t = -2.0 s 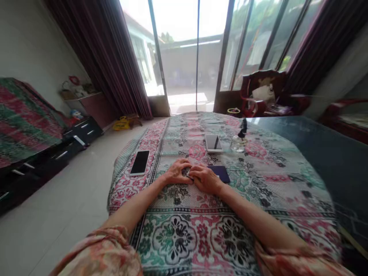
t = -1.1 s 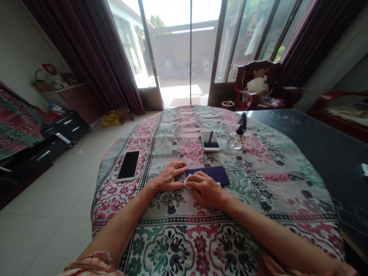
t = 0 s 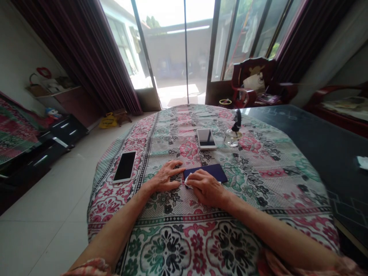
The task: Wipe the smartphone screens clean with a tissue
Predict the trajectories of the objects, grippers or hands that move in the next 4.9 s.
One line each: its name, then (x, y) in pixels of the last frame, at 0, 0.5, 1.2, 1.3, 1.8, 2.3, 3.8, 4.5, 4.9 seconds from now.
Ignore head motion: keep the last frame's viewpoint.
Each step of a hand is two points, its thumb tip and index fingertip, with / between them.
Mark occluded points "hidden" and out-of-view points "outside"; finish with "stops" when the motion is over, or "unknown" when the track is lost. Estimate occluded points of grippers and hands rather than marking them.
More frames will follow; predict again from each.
dark blue smartphone with red edge: (205, 175) (204, 175) (198, 175) (193, 174) (190, 173) stops
white tissue: (188, 180) (192, 180) (211, 165) (204, 167) (185, 167) (191, 166) (190, 169) (188, 174) (200, 171)
left hand: (177, 182)/(186, 171) (190, 191)/(191, 169) (183, 187)/(188, 168) (177, 183)/(183, 166) (173, 181)/(176, 164) (173, 181)/(176, 165) (172, 184)/(175, 165) stops
right hand: (193, 187)/(185, 187) (195, 185)/(190, 186) (214, 168)/(208, 167) (209, 171)/(201, 168) (188, 171)/(182, 170) (196, 170)/(188, 169) (195, 171)/(187, 172) (194, 179)/(185, 181) (206, 177)/(197, 178)

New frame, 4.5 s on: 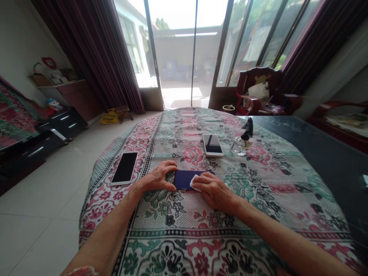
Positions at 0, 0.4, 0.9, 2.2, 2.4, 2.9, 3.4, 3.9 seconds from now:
white tissue: (194, 182) (208, 181) (176, 181) (210, 176) (206, 172) (199, 172) (189, 172) (191, 182)
right hand: (201, 189)/(190, 190) (214, 187)/(204, 188) (180, 187)/(175, 191) (216, 181)/(207, 181) (213, 177)/(204, 177) (204, 177)/(196, 176) (193, 175)/(187, 177) (195, 190)/(188, 191)

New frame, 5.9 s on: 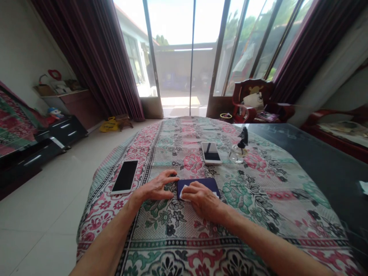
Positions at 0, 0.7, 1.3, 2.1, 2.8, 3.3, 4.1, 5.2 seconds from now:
white tissue: (183, 192) (210, 188) (205, 186) (194, 178) (200, 178) (182, 178) (206, 183) (204, 175)
left hand: (169, 195)/(179, 179) (182, 200)/(185, 179) (180, 197)/(184, 179) (180, 199)/(184, 180) (178, 201)/(181, 179) (178, 201)/(180, 180) (178, 199)/(181, 177) (181, 199)/(184, 173)
right hand: (187, 200)/(181, 203) (216, 195)/(206, 194) (211, 192)/(201, 192) (198, 183)/(192, 183) (204, 179)/(196, 179) (184, 185)/(179, 184) (212, 187)/(203, 187) (210, 181)/(201, 177)

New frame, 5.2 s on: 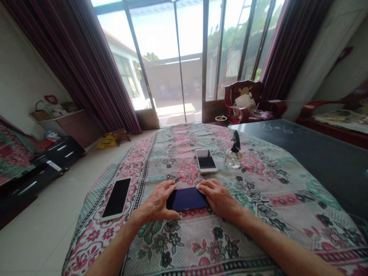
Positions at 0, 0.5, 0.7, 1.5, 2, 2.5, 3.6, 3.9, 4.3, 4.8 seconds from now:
dark blue smartphone with red edge: (188, 199) (196, 198) (196, 196) (198, 197) (197, 198) (197, 197) (196, 196) (196, 193) (190, 194) (189, 193)
white tissue: (199, 187) (199, 187) (200, 185) (206, 200) (202, 189) (205, 205) (196, 185) (197, 181) (198, 181) (191, 198)
left hand: (177, 217)/(178, 186) (189, 215)/(191, 190) (188, 213)/(191, 191) (188, 213)/(193, 191) (189, 213)/(192, 192) (189, 212)/(191, 191) (189, 212)/(190, 192) (193, 206)/(194, 184) (175, 209)/(179, 189) (175, 207)/(180, 187)
right hand: (206, 192)/(196, 190) (205, 192)/(197, 190) (205, 190)/(198, 190) (210, 203)/(210, 209) (206, 192)/(202, 195) (210, 208)/(209, 214) (200, 189)/(196, 190) (202, 186)/(197, 186) (202, 185)/(198, 186) (197, 202)/(193, 205)

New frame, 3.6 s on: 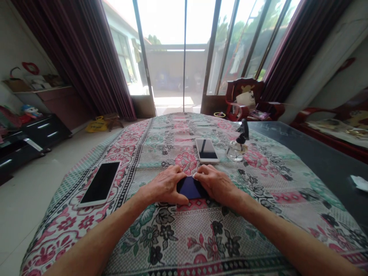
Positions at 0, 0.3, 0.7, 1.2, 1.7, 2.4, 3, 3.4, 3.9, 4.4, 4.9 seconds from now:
dark blue smartphone with red edge: (194, 187) (195, 184) (187, 184) (186, 183) (189, 181) (191, 182) (192, 181) (193, 182) (194, 184) (193, 183) (195, 185)
white tissue: (195, 176) (196, 171) (198, 171) (189, 188) (192, 177) (188, 179) (178, 178) (175, 180) (172, 178) (174, 175) (170, 188)
left hand: (186, 203)/(188, 182) (190, 198)/(193, 174) (170, 200)/(175, 178) (170, 197)/(176, 177) (176, 194)/(182, 172) (173, 196)/(178, 173) (171, 195)/(178, 172) (169, 193)/(177, 173) (169, 192)/(173, 175) (168, 191)/(174, 175) (166, 189)/(173, 176)
right hand: (200, 180)/(195, 181) (202, 177)/(196, 177) (203, 176)/(197, 177) (196, 193)/(190, 196) (197, 182)/(190, 182) (194, 183)/(186, 184) (182, 181)/(177, 184) (179, 184)/(175, 187) (177, 185)/(172, 187) (177, 180)/(172, 181) (178, 195)/(170, 196)

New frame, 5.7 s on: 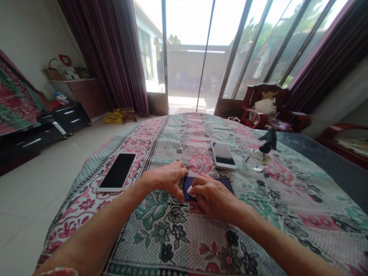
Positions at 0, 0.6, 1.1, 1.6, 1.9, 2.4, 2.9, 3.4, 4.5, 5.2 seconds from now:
dark blue smartphone with red edge: (208, 189) (202, 188) (200, 189) (199, 187) (194, 185) (193, 187) (194, 185) (186, 181) (191, 172) (192, 175)
white tissue: (191, 190) (206, 185) (198, 182) (207, 189) (207, 183) (209, 183) (212, 180) (217, 187) (229, 193) (233, 200)
left hand: (184, 202)/(188, 180) (188, 202)/(196, 181) (186, 200)/(196, 179) (183, 197)/(194, 178) (175, 191)/(187, 175) (173, 189)/(189, 173) (202, 204)/(211, 180) (196, 200)/(207, 176) (195, 186)/(202, 163) (196, 188)/(204, 166)
right hand: (199, 196)/(191, 201) (215, 188)/(203, 191) (206, 184)/(197, 187) (214, 192)/(204, 198) (214, 185)/(205, 189) (214, 184)/(205, 188) (217, 181)/(208, 185) (220, 190)/(212, 190) (222, 174)/(217, 171) (219, 176)/(212, 174)

